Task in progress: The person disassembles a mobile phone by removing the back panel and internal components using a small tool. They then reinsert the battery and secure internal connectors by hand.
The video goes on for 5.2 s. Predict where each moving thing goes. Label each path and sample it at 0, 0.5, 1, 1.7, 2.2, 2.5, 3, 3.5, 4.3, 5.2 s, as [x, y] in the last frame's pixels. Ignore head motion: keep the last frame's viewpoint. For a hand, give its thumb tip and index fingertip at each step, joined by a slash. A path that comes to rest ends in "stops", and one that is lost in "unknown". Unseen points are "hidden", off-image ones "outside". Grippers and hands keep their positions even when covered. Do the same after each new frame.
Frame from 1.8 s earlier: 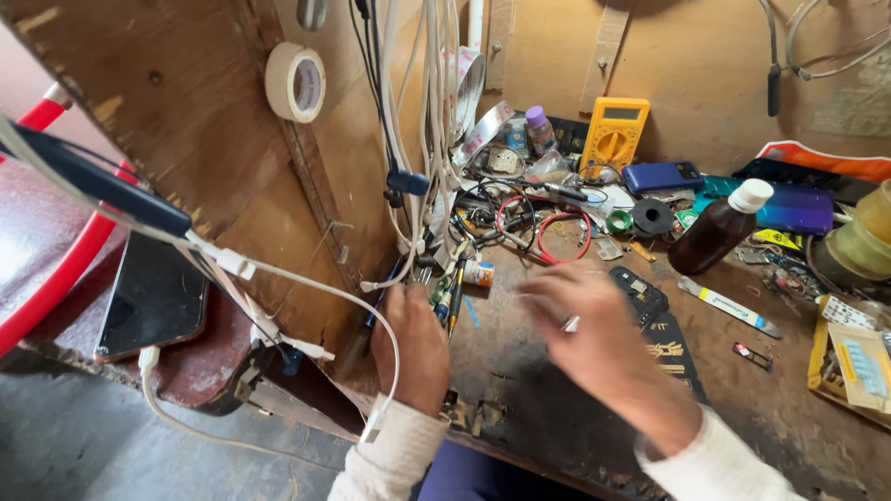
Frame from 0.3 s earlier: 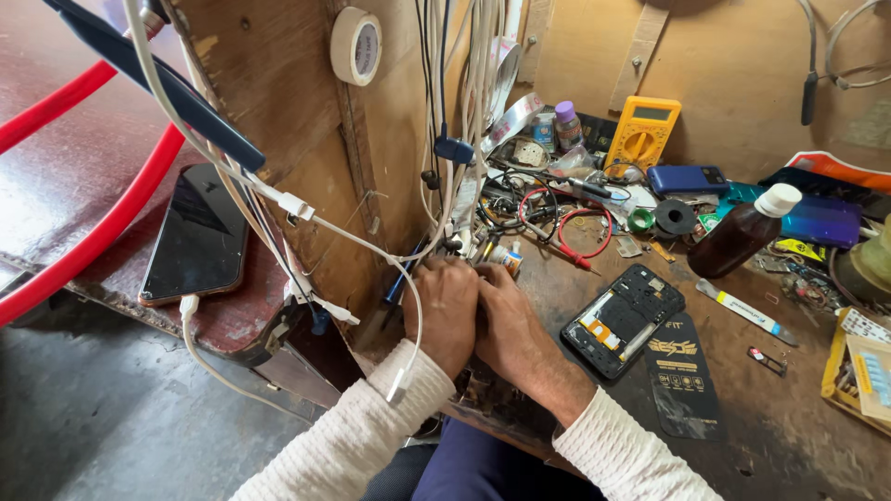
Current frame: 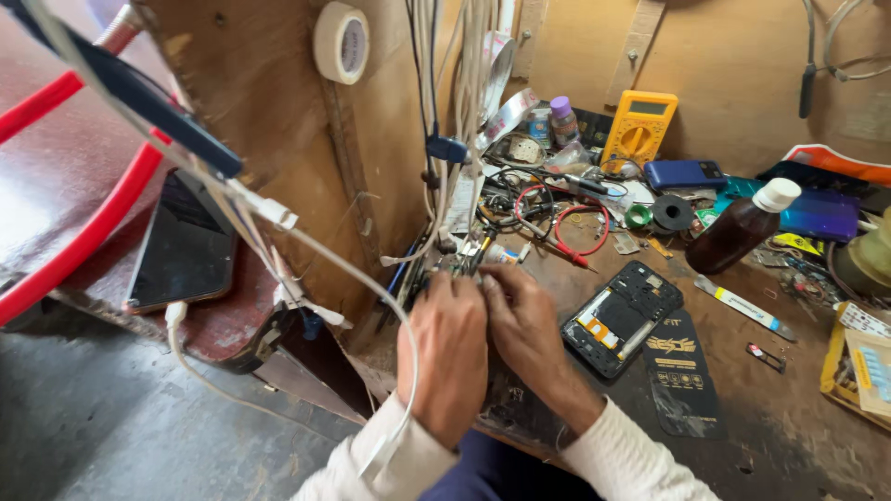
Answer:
opened black smartphone: [622, 319] [622, 319] [639, 296] [634, 298] [634, 297] [634, 297] [634, 297] [635, 300] [638, 299] [646, 296]
metal tweezers: hidden hidden [685, 318] [664, 320] [662, 321] [662, 317] [668, 318] stops
left hand: [466, 326]/[467, 300] [577, 351]/[571, 316] [659, 330]/[619, 257] [649, 329]/[610, 249] [649, 327]/[611, 254] [652, 326]/[612, 257] [655, 321]/[612, 257] [653, 323]/[611, 259] [654, 327]/[618, 260] [660, 312]/[638, 281]
right hand: [482, 277]/[476, 265] [599, 285]/[570, 285] [700, 332]/[698, 327] [673, 323]/[674, 318] [671, 331]/[673, 322] [670, 332]/[676, 321] [674, 333]/[680, 315] [677, 333]/[680, 314] [679, 333]/[685, 319] [678, 330]/[688, 318]

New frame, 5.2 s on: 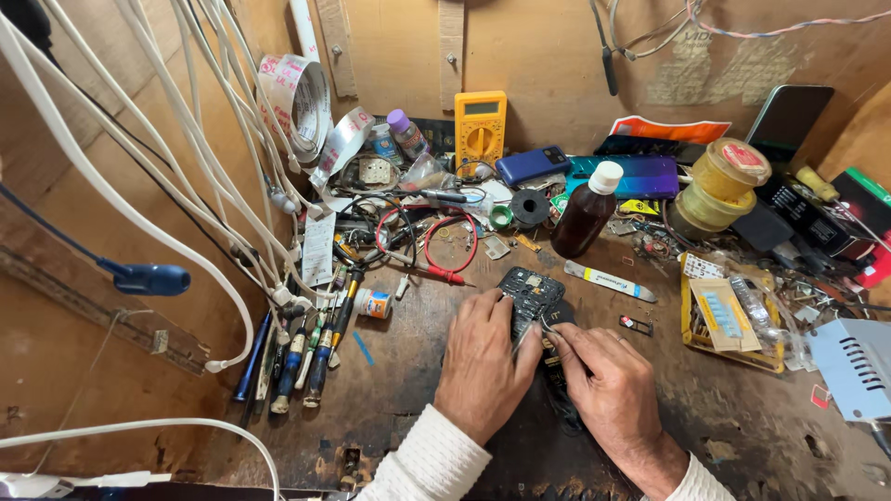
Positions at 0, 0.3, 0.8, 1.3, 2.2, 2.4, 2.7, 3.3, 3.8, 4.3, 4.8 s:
metal tweezers: [547, 327] [551, 321] [556, 317] [557, 316] [556, 318] [557, 318] [557, 317] [556, 313] [572, 316] [567, 320] [563, 323]
left hand: [535, 329]/[509, 300] [539, 323]/[516, 296] [543, 318]/[532, 299] [543, 316]/[526, 313] [519, 316]/[527, 299] [515, 320]/[531, 291] [518, 321]/[533, 293] [518, 315]/[519, 305] [552, 349]/[497, 259] [533, 348]/[487, 254] [530, 345]/[487, 253]
right hand: [557, 342]/[562, 327] [557, 337]/[564, 322] [565, 331]/[569, 317] [566, 328]/[569, 316] [565, 329]/[569, 317] [566, 331]/[569, 318] [564, 331]/[569, 318] [565, 325]/[569, 313] [579, 322]/[581, 315] [573, 327]/[574, 318] [573, 331]/[573, 321]

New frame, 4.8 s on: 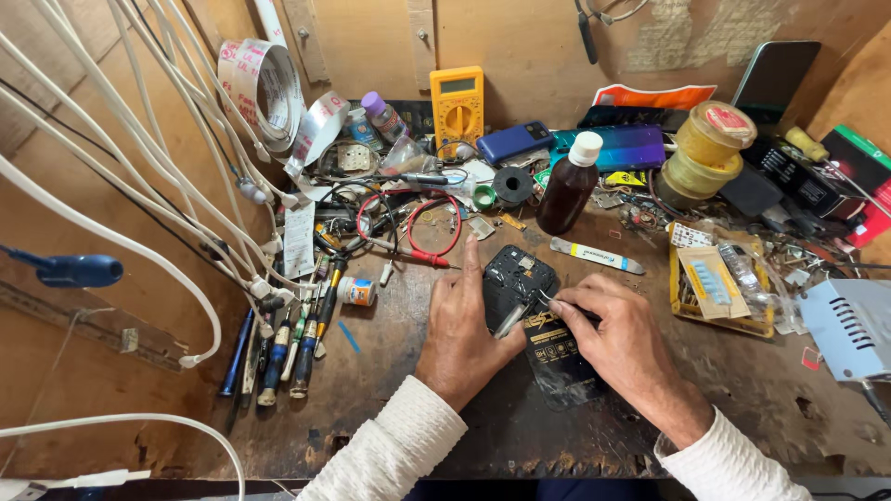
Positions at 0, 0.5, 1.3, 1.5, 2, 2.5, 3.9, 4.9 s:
metal tweezers: [548, 299] [548, 298] [545, 294] [543, 296] [542, 294] [562, 292] stops
left hand: [516, 324]/[467, 233] [515, 325]/[464, 234] [526, 321]/[496, 265] [533, 299]/[504, 264] [526, 295]/[510, 267] [529, 296]/[505, 260] [530, 318]/[493, 243] [527, 327]/[482, 233]
right hand: [559, 307]/[558, 297] [556, 307]/[556, 295] [556, 304]/[555, 292] [552, 304]/[554, 292] [553, 303]/[556, 291] [569, 301]/[572, 291] [565, 291]/[569, 283] [569, 293]/[573, 282]

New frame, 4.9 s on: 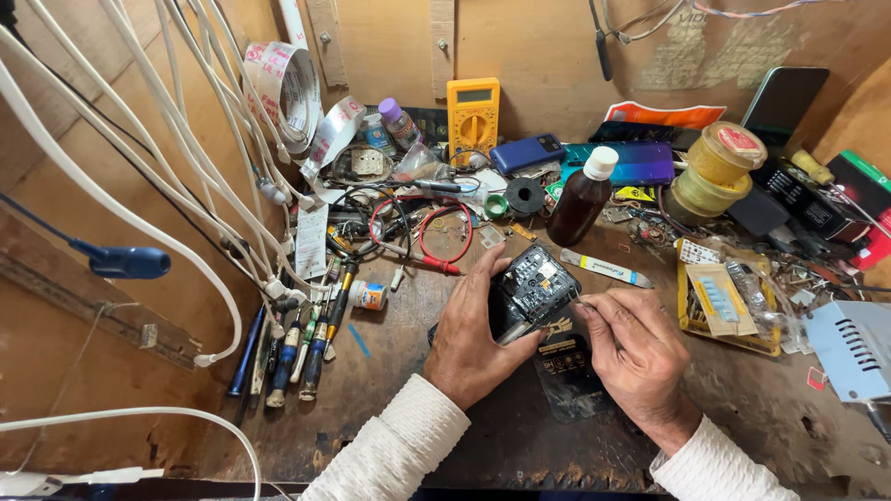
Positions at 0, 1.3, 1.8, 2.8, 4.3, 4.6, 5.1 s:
left hand: [538, 336]/[498, 242] [539, 339]/[495, 242] [532, 333]/[488, 241] [531, 333]/[485, 239] [545, 309]/[499, 253] [549, 303]/[507, 255] [551, 301]/[508, 247]

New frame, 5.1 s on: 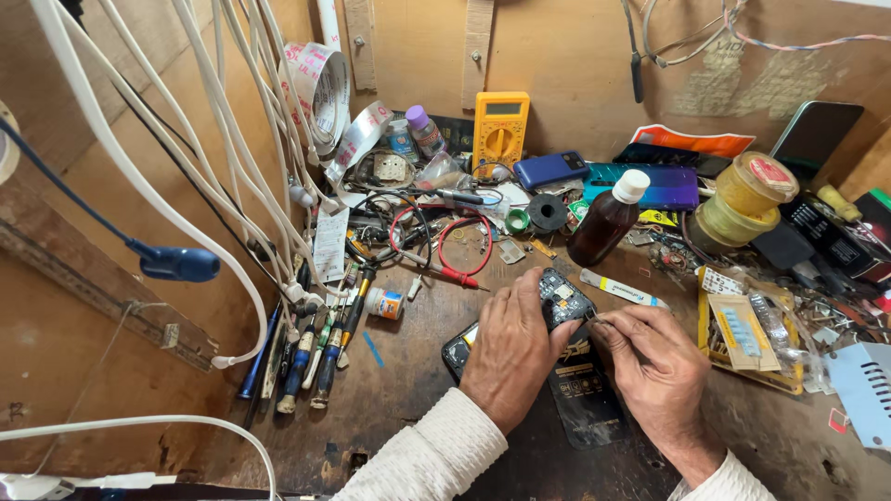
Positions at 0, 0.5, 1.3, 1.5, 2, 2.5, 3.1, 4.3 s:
opened black smartphone: [547, 315] [549, 315] [538, 314] [537, 310] [539, 313] [540, 314] [551, 323] [555, 335]
metal tweezers: [592, 320] [592, 319] [625, 312] [620, 315] [640, 313] [631, 322] [626, 333] [612, 347]
left hand: [575, 326]/[535, 268] [572, 328]/[533, 270] [571, 332]/[488, 252] [569, 331]/[485, 248] [572, 330]/[498, 251] [570, 329]/[509, 252] [574, 347]/[534, 254] [575, 355]/[555, 262]
right hand: [601, 325]/[603, 312] [603, 327]/[603, 315] [606, 307]/[613, 308] [599, 313]/[602, 321] [610, 301]/[619, 298] [595, 314]/[593, 330] [585, 347]/[570, 317] [597, 350]/[569, 324]

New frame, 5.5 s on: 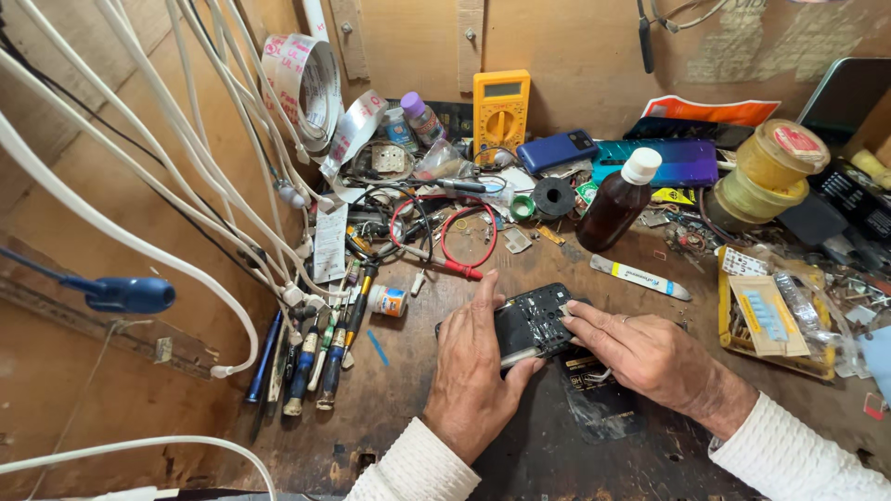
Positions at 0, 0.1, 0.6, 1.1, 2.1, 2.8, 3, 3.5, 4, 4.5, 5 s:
left hand: [533, 365]/[489, 270] [533, 365]/[489, 271] [542, 364]/[494, 274] [527, 363]/[478, 324] [532, 289]/[526, 267] [497, 277]/[489, 262] [496, 325]/[484, 295] [536, 316]/[509, 285] [528, 329]/[537, 280] [523, 350]/[489, 273] [527, 367]/[491, 278]
right hand: [595, 345]/[572, 316] [597, 345]/[572, 316] [591, 349]/[573, 317] [590, 351]/[573, 323] [606, 348]/[567, 318] [602, 346]/[574, 320] [601, 348]/[571, 320] [603, 350]/[571, 320] [586, 344]/[589, 308] [591, 350]/[578, 320] [610, 355]/[583, 316]

